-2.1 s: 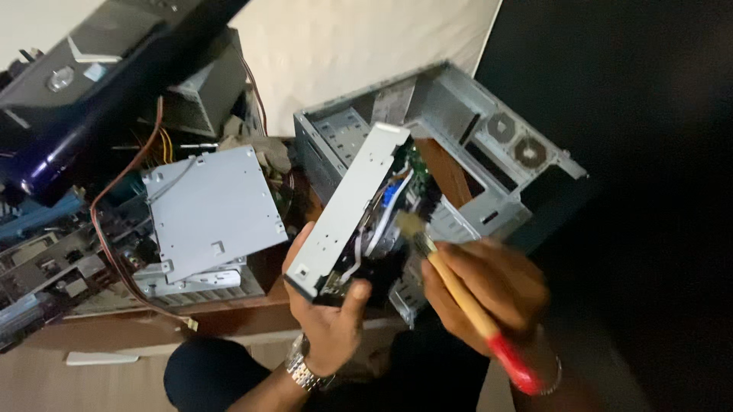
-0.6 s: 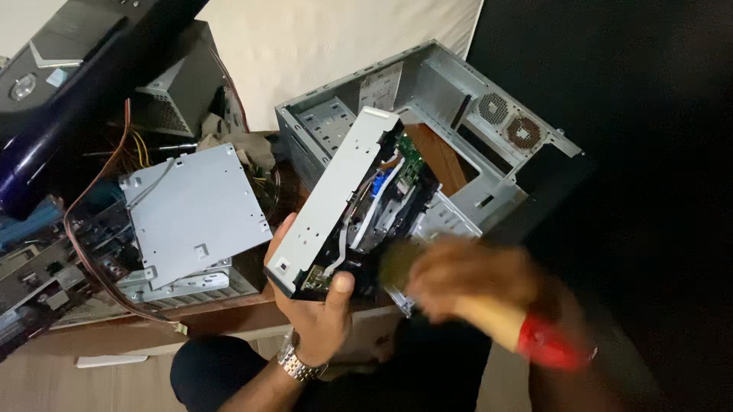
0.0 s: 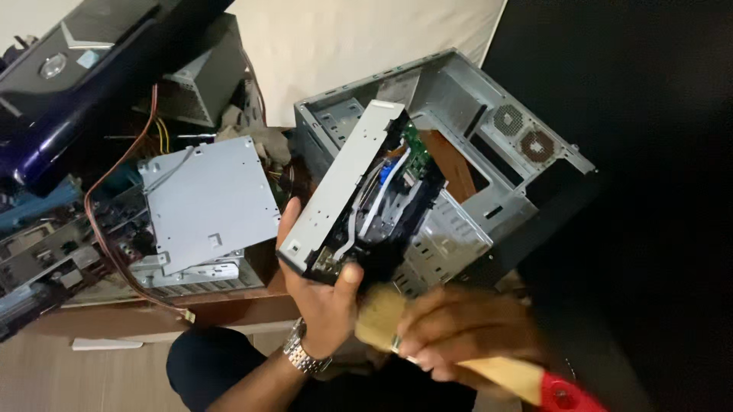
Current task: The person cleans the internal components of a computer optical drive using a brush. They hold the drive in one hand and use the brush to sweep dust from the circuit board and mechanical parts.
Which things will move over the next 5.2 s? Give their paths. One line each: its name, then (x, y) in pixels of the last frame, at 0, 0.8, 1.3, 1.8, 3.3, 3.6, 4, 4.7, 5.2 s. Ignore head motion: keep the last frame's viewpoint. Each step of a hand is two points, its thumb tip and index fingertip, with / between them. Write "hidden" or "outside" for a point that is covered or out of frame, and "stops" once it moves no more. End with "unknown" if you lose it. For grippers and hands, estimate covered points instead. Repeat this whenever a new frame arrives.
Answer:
opened optical disc drive: (362, 198) (349, 207) (366, 222) (371, 224) (360, 221) (360, 218) (360, 219) (363, 199) (347, 195)
wooden paintbrush with red tip: (475, 360) (470, 307) (453, 340) (461, 349) (499, 284) (468, 294) (466, 279) (437, 301) (444, 323)
left hand: (352, 267)/(291, 207) (334, 273)/(284, 209) (359, 290)/(306, 231) (363, 290)/(312, 232) (338, 275)/(304, 220) (328, 276)/(301, 219) (333, 279)/(306, 219) (315, 256)/(302, 201) (321, 243)/(282, 203)
right hand: (440, 377)/(417, 355) (412, 319)/(404, 294) (415, 330)/(402, 311) (437, 295)/(431, 276) (435, 274)/(427, 251) (408, 288)/(404, 265) (411, 290)/(406, 273) (388, 304)/(386, 280) (407, 314)/(405, 294)

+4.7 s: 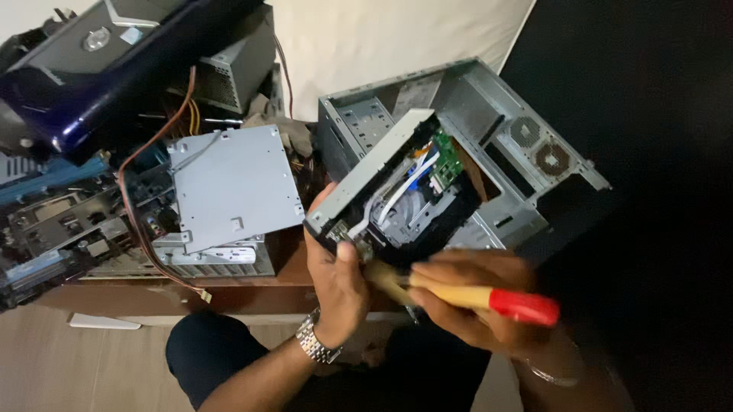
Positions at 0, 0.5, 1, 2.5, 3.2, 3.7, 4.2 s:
opened optical disc drive: (392, 192) (376, 188) (384, 206) (397, 227) (402, 222) (399, 231) (406, 234)
wooden paintbrush with red tip: (462, 295) (464, 319) (485, 301) (526, 250) (497, 327) (505, 304) (610, 254)
left hand: (345, 243)/(330, 191) (347, 232)/(310, 191) (353, 248)/(315, 202) (385, 261)/(347, 213) (382, 264)/(346, 216) (387, 274)/(350, 224) (384, 274)/(347, 226)
right hand: (413, 294)/(412, 272) (427, 308)/(427, 287) (451, 283)/(445, 258) (479, 295)/(454, 231) (491, 321)/(468, 269) (465, 294)/(448, 259) (540, 226)/(538, 205)

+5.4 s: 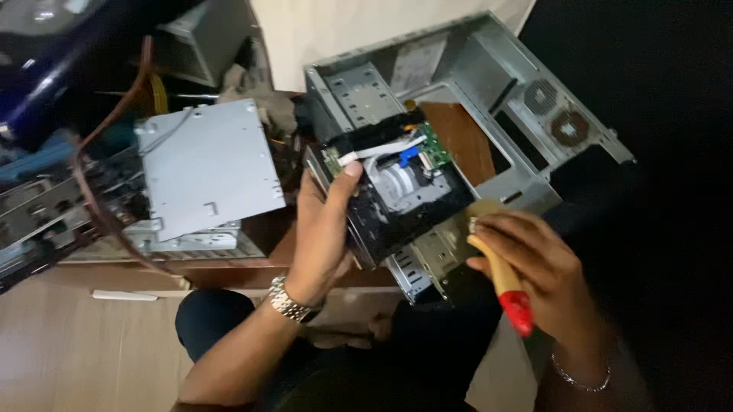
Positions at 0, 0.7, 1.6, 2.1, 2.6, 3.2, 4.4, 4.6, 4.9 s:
opened optical disc drive: (389, 185) (390, 175) (366, 108) (355, 98) (364, 111) (375, 100) (368, 109) stops
wooden paintbrush with red tip: (499, 269) (472, 270) (460, 259) (465, 258) (462, 260) (451, 265) (451, 265) (451, 265) (438, 257)
left hand: (349, 168)/(339, 152) (353, 157)/(345, 154) (347, 120)/(309, 120) (354, 103)/(302, 109) (351, 132)/(312, 137) (342, 133)/(318, 118) (360, 187)/(342, 189) (350, 219)/(340, 221) (378, 247)/(368, 251)
right hand: (470, 268)/(473, 234) (472, 296)/(461, 250) (451, 307)/(457, 264) (449, 306)/(462, 261) (446, 311)/(457, 261) (459, 189)/(453, 151) (426, 157)/(411, 96) (469, 250)/(434, 217) (461, 248)/(435, 234)

